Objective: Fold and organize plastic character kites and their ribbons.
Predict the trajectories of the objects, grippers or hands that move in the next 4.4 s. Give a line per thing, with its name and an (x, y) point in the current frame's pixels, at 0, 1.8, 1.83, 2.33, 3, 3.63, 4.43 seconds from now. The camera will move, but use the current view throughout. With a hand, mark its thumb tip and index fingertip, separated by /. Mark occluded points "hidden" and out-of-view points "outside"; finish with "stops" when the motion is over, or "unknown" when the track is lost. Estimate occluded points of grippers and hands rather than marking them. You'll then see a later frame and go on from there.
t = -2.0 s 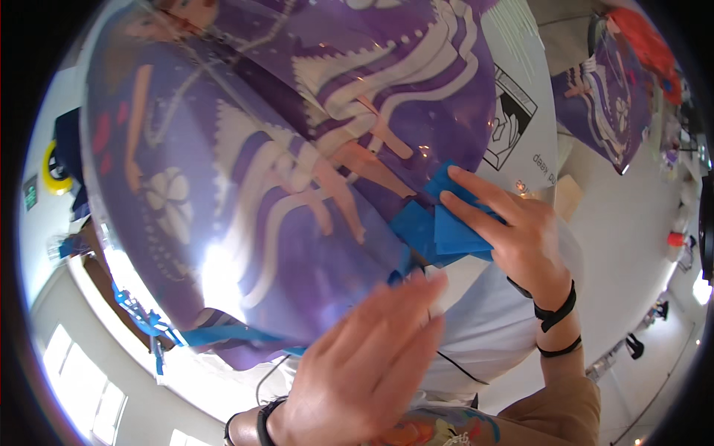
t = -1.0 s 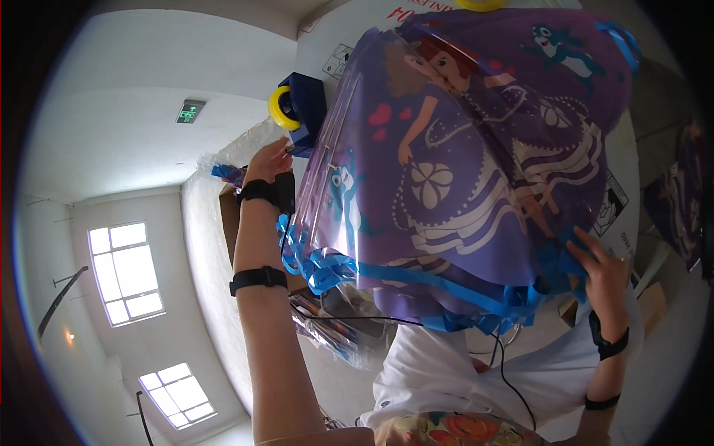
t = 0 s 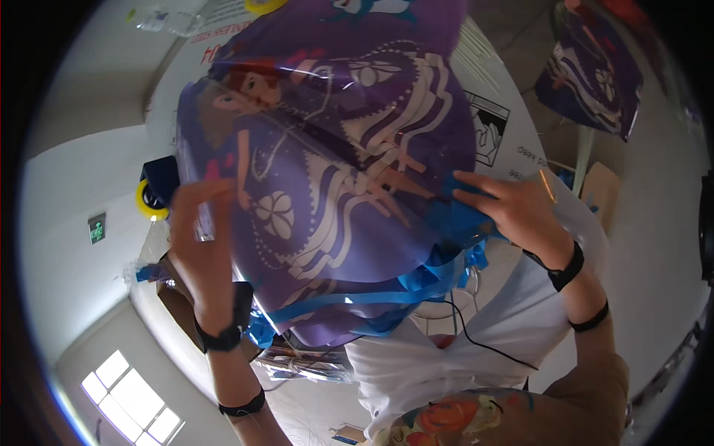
purple princess plastic kite: (374, 78) (374, 78) (374, 78) (335, 66) (295, 107) (281, 209) (281, 209)
folded blue ribbon bundle: (463, 212) (548, 118) (551, 115) (522, 109) (524, 106) (540, 146) (412, 420)
left hand: (226, 197)/(227, 187) (455, 193)/(439, 164) (455, 165)/(438, 136) outside (124, 63)/(132, 51) (274, 339)/(276, 338) (401, 426)/(395, 416)
right hand: (492, 202)/(461, 196) (542, 123)/(540, 109) (547, 120)/(546, 109) (524, 115)/(522, 107) (527, 114)/(526, 106) (538, 162)/(540, 157) (417, 430)/(419, 418)

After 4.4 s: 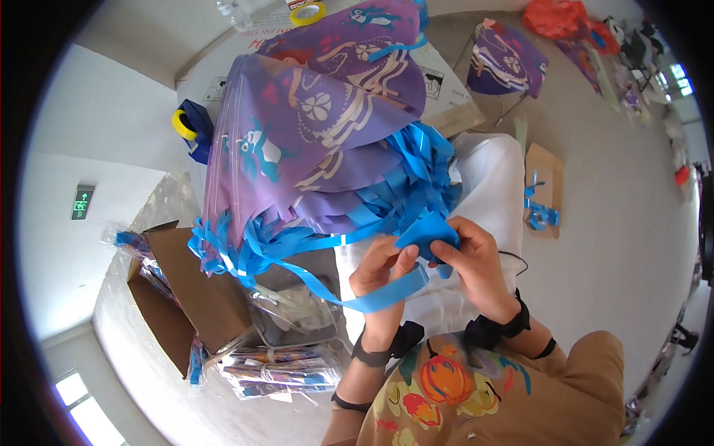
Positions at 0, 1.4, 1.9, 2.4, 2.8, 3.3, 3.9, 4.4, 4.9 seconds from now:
folded blue ribbon bundle: (427, 234) (553, 256) (551, 244) (465, 264) (466, 261) (478, 259) (483, 264) stops
left hand: (418, 254)/(409, 240) (300, 268)/(286, 257) (395, 259)/(384, 251) (425, 274)/(419, 262) (431, 274)/(427, 262) (437, 266)/(435, 264) (443, 269)/(441, 268) (444, 272)/(445, 277) (445, 277)/(445, 280)
right hand: (436, 242)/(433, 238) (630, 223)/(622, 233) (528, 244)/(523, 217) (443, 283)/(443, 265) (444, 282)/(443, 263) (454, 277)/(447, 257) (457, 281)/(453, 261) (454, 284)/(451, 266) (456, 285)/(451, 267)

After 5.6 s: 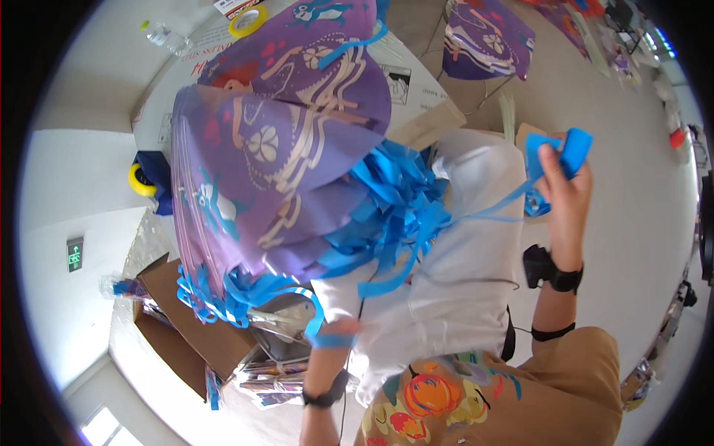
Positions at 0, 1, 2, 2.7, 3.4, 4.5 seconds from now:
folded blue ribbon bundle: (558, 156) (396, 140) (398, 144) (395, 152) stops
left hand: (353, 334)/(352, 329) (363, 172)/(366, 152) (375, 174)/(374, 146) (363, 189)/(376, 162) (367, 180)/(374, 156) (370, 179)/(373, 157)
right hand: (537, 145)/(535, 150) (392, 144)/(389, 124) (414, 148)/(390, 134) (410, 151)/(391, 145) stops

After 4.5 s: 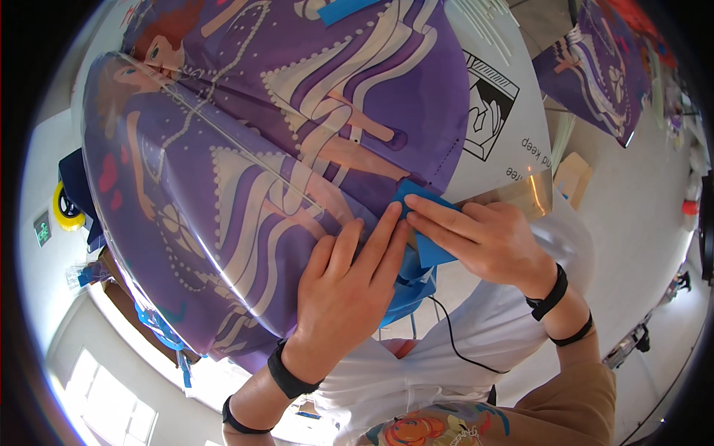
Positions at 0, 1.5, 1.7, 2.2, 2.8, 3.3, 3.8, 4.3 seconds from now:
folded blue ribbon bundle: (430, 223) (425, 191) (426, 193) (421, 195) (413, 221) (408, 201) stops
piece of clear tape: hidden hidden hidden hidden (514, 188) (431, 227) hidden hidden
left hand: (380, 269)/(392, 229) (86, 229)/(94, 228) (88, 237)/(93, 238) (117, 251)/(118, 252) (490, 202)/(508, 176) (314, 224)/(368, 275) (374, 294)/(374, 299) (391, 285)/(413, 254)
right hand: (450, 233)/(421, 217) (462, 219)/(425, 203) (463, 219)/(426, 202) (458, 219)/(418, 209) (439, 232)/(413, 217) stops

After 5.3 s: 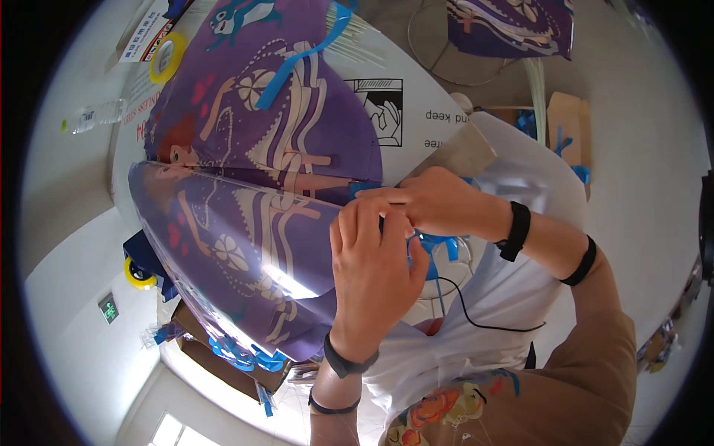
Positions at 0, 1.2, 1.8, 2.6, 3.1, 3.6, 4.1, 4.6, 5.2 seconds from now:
folded blue ribbon bundle: (364, 191) (363, 195) (361, 197) (361, 196) (361, 194) (361, 193) (361, 193) (363, 195) (376, 205)
piece of clear tape: hidden (405, 245) (414, 231) (412, 236) (412, 237) (412, 238) (411, 239) (348, 174) (347, 192)
left hand: (412, 241)/(408, 232) (408, 248)/(393, 244) (418, 228)/(400, 229) (428, 235)/(402, 225) (354, 278)/(392, 247) (409, 241)/(392, 226) (413, 241)/(384, 222) (335, 182)/(308, 149) (343, 202)/(330, 172)
right hand: (397, 222)/(394, 220) (399, 212)/(373, 207) (392, 223)/(375, 206) (399, 216)/(378, 208) (397, 212)/(377, 206) (398, 210)/(377, 205) (403, 211)/(375, 203) (402, 209)/(376, 208) (404, 212)/(388, 210)

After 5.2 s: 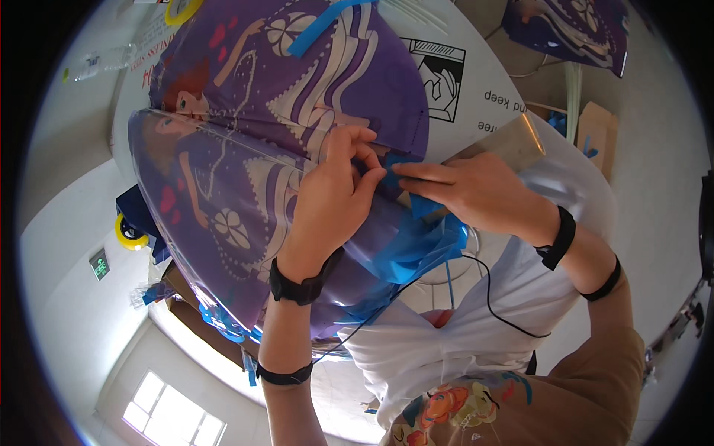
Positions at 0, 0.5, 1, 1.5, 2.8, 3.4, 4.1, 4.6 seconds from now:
folded blue ribbon bundle: (408, 182) (410, 179) (407, 180) (408, 180) (460, 123) (474, 100) (564, 132) (622, 379)
left hand: (372, 173)/(364, 138) (377, 167)/(369, 128) (377, 164)/(365, 128) (375, 162)/(353, 130) (447, 131)/(437, 122) (434, 120)/(435, 113) (473, 195)/(462, 189) outside
right hand: (439, 194)/(420, 190) (437, 193)/(418, 188) (439, 195)/(416, 188) (435, 193)/(414, 177) (460, 137)/(455, 114) (484, 84)/(463, 76) (528, 145)/(519, 118) unknown

